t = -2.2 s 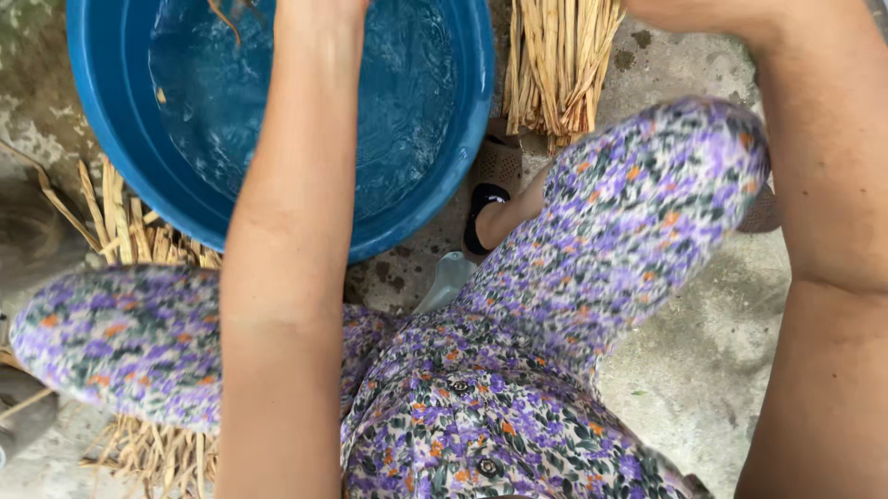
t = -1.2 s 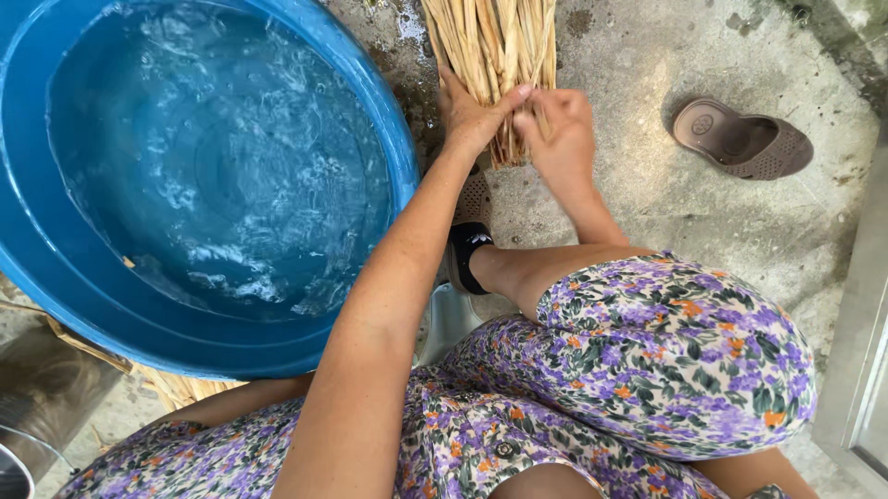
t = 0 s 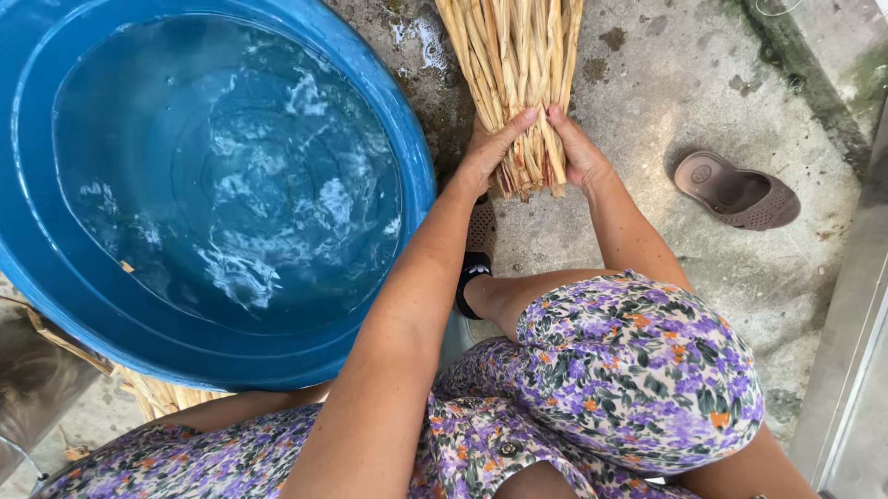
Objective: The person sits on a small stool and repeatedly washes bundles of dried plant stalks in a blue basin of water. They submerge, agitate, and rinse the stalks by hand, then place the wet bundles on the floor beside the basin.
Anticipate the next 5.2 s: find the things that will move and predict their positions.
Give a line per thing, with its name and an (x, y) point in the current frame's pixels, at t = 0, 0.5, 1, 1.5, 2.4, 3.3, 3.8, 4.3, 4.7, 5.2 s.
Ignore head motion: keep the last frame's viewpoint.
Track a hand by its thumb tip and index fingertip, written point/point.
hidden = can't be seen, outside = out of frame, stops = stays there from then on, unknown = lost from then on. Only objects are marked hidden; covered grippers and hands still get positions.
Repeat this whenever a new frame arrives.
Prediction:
bundle of dried plant stalks: (513, 62) (519, 58) (517, 55) (402, 223) (284, 224) (285, 213) (294, 198) (305, 196) (305, 203) (297, 214)
single dried stalk strand: hidden hidden hidden hidden hidden hidden hidden (776, 157) (837, 236) (436, 260)
left hand: (535, 117)/(495, 103) (537, 116)/(512, 102) (526, 98)/(521, 106) (388, 217)/(435, 82) (410, 210)/(462, 151) (424, 166)/(469, 131) (417, 164)/(465, 129) (414, 167)/(463, 132) (411, 177)/(465, 140) (402, 161)/(483, 158)
right hand: (553, 106)/(536, 110) (554, 103)/(533, 107) (552, 80)/(528, 85) (464, 38)/(468, 7) (400, 197)/(406, 125) (383, 131)/(378, 85) (402, 51)/(401, 38) (719, 88)/(721, 51) outside (427, 251)/(414, 250)

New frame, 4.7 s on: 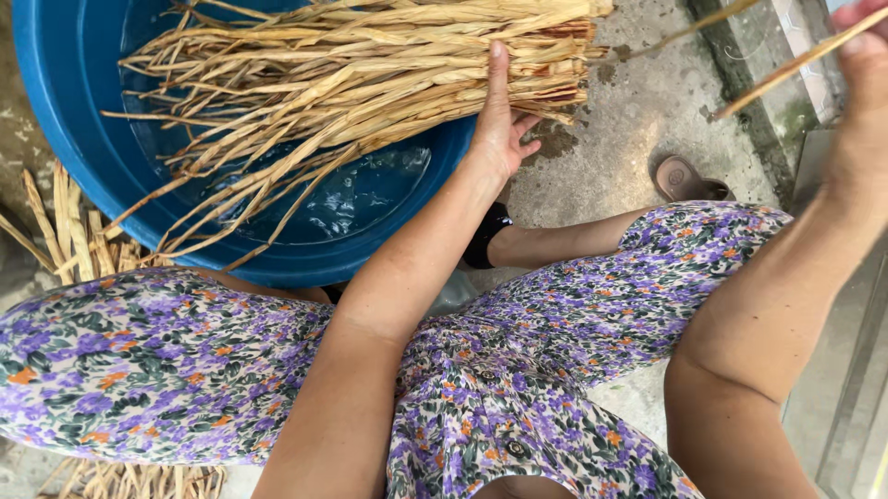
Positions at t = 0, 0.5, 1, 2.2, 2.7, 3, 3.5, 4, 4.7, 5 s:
bundle of dried plant stalks: (388, 76) (385, 77) (387, 85) (376, 122) (392, 108) (390, 121) (389, 134) (384, 131) (397, 134) (392, 139)
single dried stalk strand: (805, 58) (522, 97) (520, 85) (509, 234) (505, 251) (518, 257) (462, 28) (443, 30) (445, 227) (471, 235)
left hand: (494, 60)/(509, 82) (482, 55)/(532, 83) (461, 18)/(443, 16) (444, 103)/(426, 20) (426, 32)/(401, 36) (436, 52)/(438, 76) (436, 55)/(422, 81) (434, 41)/(419, 75) (409, 29)/(404, 20) (401, 35)/(358, 2)
right hand: (851, 30)/(860, 13) (524, 78)/(500, 95) (536, 53)/(510, 68) (411, 174)/(411, 172) (413, 125)/(410, 117) (428, 119)/(436, 103) (423, 129)/(417, 113) (418, 133)/(415, 119) (442, 205)/(436, 207) (452, 203)/(446, 219)

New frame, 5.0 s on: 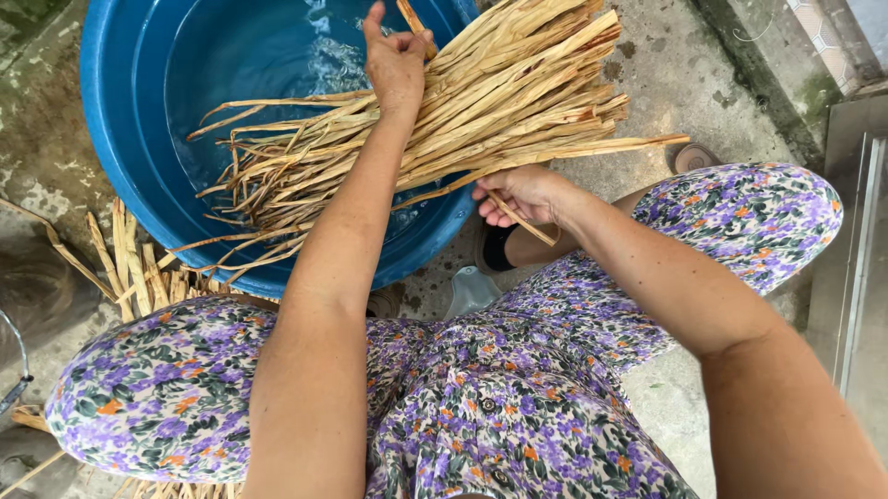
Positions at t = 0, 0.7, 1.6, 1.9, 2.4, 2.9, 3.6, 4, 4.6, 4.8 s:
bundle of dried plant stalks: (423, 128) (434, 119) (410, 75) (405, 75) (438, 110) (447, 103) (447, 112) (428, 126) (420, 132) (429, 128)
single dried stalk strand: (502, 208) (585, 220) (469, 81) (469, 45) (473, 102) (494, 85) (493, 91) (472, 120) (465, 126) (474, 121)
left hand: (424, 34)/(385, 10) (444, 19)/(439, 17) (467, 27)/(465, 11) (485, 72)/outside (486, 86)/(477, 76) (500, 75)/(492, 70) (493, 78)/(488, 69) (462, 98)/(463, 86) (460, 101)/(463, 86) (472, 99)/(470, 86)
right hand: (482, 180)/(477, 196) (479, 167)/(466, 167) (463, 52)/(453, 48) (463, 15)/(461, 12) (478, 42)/(480, 56) (501, 49)/(494, 29) (499, 39)/(504, 23) (456, 98)/(467, 101) (472, 100)/(487, 87) (454, 96)/(458, 87)

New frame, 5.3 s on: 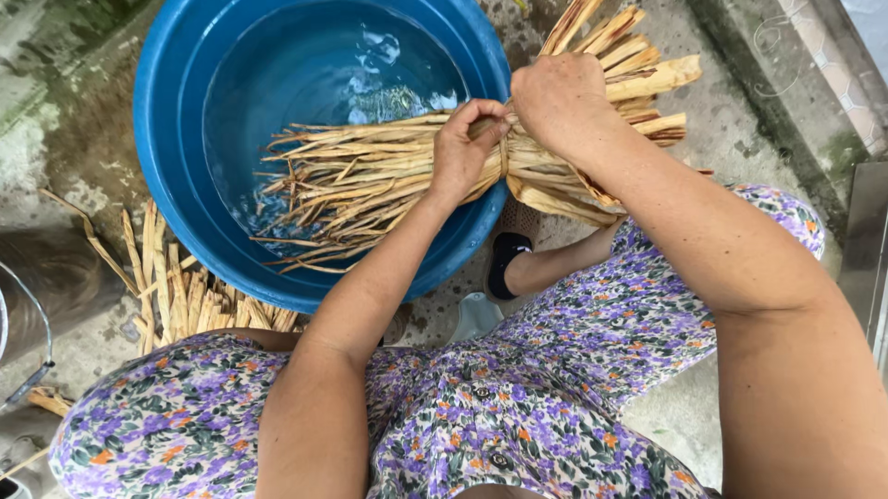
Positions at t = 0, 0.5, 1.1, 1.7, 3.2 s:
left hand: (508, 128)/(504, 114) (512, 132)/(498, 133) (495, 133)/(494, 130) (486, 137)/(502, 129) (498, 133)/(483, 129)
right hand: (517, 115)/(544, 105) (485, 110)/(502, 104) (527, 116)/(532, 104) (517, 128)/(528, 121) (489, 176)/(510, 195)

